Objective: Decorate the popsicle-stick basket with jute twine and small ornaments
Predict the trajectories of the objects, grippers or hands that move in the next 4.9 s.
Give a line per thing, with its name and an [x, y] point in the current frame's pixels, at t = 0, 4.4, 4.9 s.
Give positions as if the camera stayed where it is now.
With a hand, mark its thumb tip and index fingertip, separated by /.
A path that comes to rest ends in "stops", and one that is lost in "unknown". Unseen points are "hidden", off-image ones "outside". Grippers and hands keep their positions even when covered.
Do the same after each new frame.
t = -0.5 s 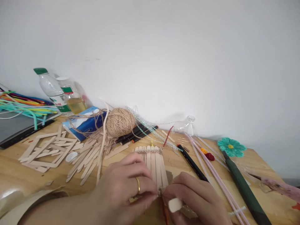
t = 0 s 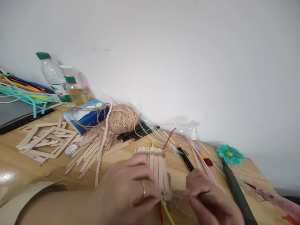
left hand: [157, 188]/[158, 200] [165, 202]/[162, 159] [163, 198]/[161, 157]

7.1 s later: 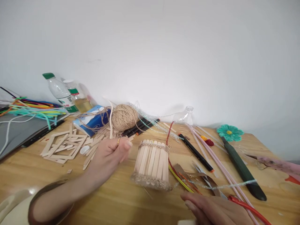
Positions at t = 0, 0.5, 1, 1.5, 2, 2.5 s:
popsicle-stick basket with jute trim: [152, 164] [153, 166] [155, 172] [158, 178] [161, 188] [158, 188]
wooden popsicle stick: hidden hidden [186, 171] [188, 170] [181, 163] [191, 159]
left hand: [133, 141]/[122, 161] [148, 194]/[159, 145] unknown

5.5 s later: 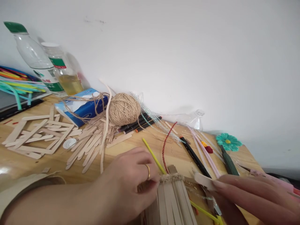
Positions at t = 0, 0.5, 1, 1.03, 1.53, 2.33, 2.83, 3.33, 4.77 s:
popsicle-stick basket with jute trim: [170, 201] [166, 206] [173, 202] [174, 202] [169, 198] [182, 200] [181, 203] [176, 197] [181, 148]
wooden popsicle stick: hidden hidden [194, 179] [198, 176] [174, 210] [225, 165] [192, 208] [255, 164] hidden
left hand: [154, 174]/[155, 188] [153, 174]/[166, 169] [163, 205]/[169, 175] [162, 207]/[168, 174] [159, 200]/[176, 195] [168, 211]/[173, 200] [174, 204]/[184, 201] [162, 188]/[175, 170] [166, 162]/[162, 135]

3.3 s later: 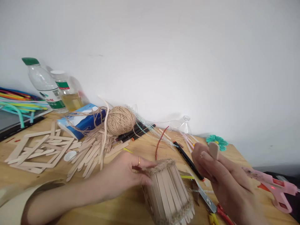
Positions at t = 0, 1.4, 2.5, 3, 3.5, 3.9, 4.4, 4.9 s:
popsicle-stick basket with jute trim: [168, 193] [171, 148] [162, 161] [146, 145] [145, 158] [146, 156] [149, 157] [145, 157]
wooden popsicle stick: [214, 152] hidden hidden [182, 160] [180, 162] stops
left hand: [155, 184]/[165, 168] [155, 159]/[153, 139] [165, 176]/[170, 155] [146, 153]/[144, 150] [145, 178]/[145, 169] [146, 168]/[147, 156] [152, 190]/[159, 178] [139, 184]/[157, 179]
right hand: [199, 153]/[207, 174] [190, 146]/[199, 166] unknown

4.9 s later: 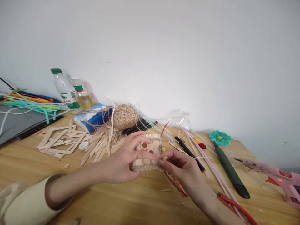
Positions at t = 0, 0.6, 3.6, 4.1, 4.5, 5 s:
popsicle-stick basket with jute trim: [149, 153] [150, 153] [146, 136] stops
right hand: [157, 161]/[159, 161] [167, 156]/[162, 156] unknown

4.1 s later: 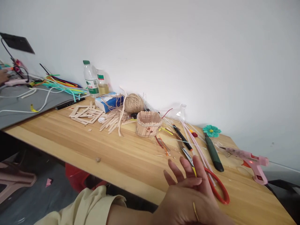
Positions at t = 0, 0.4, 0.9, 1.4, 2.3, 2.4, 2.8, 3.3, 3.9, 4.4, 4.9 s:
popsicle-stick basket with jute trim: [149, 124] [149, 124] [149, 124] [156, 123] [152, 130] [152, 132] [153, 134] [156, 135] [157, 167] [160, 172] [162, 164]

